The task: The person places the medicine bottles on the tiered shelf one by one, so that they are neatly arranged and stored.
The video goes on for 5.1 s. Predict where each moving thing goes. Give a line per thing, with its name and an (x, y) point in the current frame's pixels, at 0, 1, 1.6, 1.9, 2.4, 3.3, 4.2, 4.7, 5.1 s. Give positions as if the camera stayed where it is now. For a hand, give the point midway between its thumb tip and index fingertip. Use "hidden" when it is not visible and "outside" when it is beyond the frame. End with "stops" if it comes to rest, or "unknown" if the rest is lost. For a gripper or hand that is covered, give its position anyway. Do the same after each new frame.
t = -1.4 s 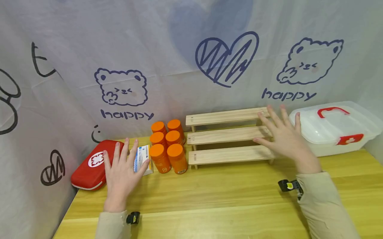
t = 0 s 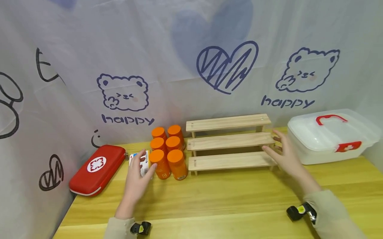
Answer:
orange medicine bottle: (160, 164) (159, 164) (158, 166) (152, 156) (168, 134) (193, 112) stops
left hand: (152, 154) (159, 156) (156, 156) (151, 148) (166, 125) (190, 104) (177, 142) (178, 151) (178, 156)
right hand: (263, 137) (262, 154) stops

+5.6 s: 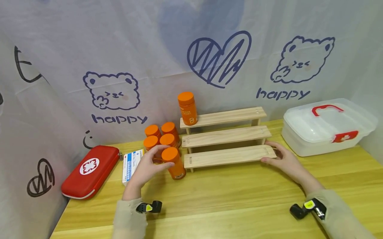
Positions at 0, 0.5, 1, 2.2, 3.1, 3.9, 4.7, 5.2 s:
orange medicine bottle: (174, 163) (173, 156) (192, 151) (222, 105) stops
orange medicine bottle: (151, 143) (151, 143) (151, 143) (151, 143) (151, 143) (151, 143) (153, 149) (150, 152)
left hand: (172, 153) (170, 146) (191, 141) (219, 94) (194, 130) (153, 145) (154, 143) (150, 146)

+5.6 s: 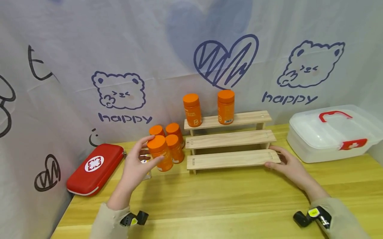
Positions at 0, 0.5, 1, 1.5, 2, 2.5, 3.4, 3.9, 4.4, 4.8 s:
orange medicine bottle: (160, 153) (195, 147) (231, 131) (260, 115) (266, 103) stops
left hand: (160, 145) (193, 139) (228, 123) (258, 107) (264, 96) (263, 106) (183, 138) (175, 141) (174, 142) (172, 139)

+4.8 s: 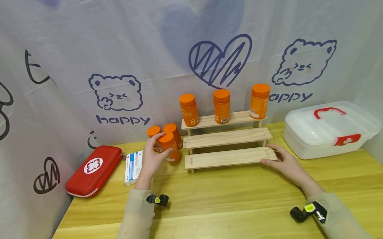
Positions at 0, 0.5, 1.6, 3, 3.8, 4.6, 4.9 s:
orange medicine bottle: (170, 147) (178, 139) (191, 131) stops
orange medicine bottle: (154, 132) (154, 132) (154, 132) (158, 138) (153, 134) (156, 131) (176, 136)
left hand: (169, 139) (177, 132) (183, 125) (156, 133) (150, 127) (154, 123) (173, 129)

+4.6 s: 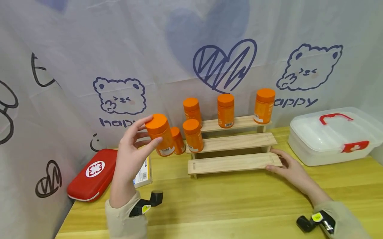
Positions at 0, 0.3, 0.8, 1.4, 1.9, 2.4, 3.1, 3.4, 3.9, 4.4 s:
orange medicine bottle: (160, 135) (180, 140) (213, 149) (232, 138) (227, 135) (229, 133) stops
left hand: (157, 127) (177, 133) (210, 141) (228, 131) (224, 127) (226, 127) (218, 122) (191, 116) (159, 121) (168, 131)

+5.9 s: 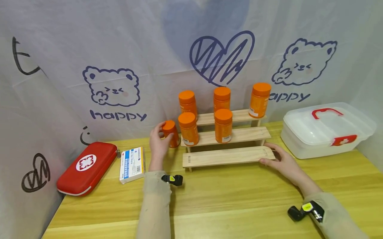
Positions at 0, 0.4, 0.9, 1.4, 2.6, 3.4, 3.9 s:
orange medicine bottle: (172, 133) (167, 134) (166, 134) (166, 134) (160, 128) (156, 118) (162, 123)
left hand: (169, 127) (165, 126) (163, 127) (164, 127) (159, 121) (154, 111) (160, 115)

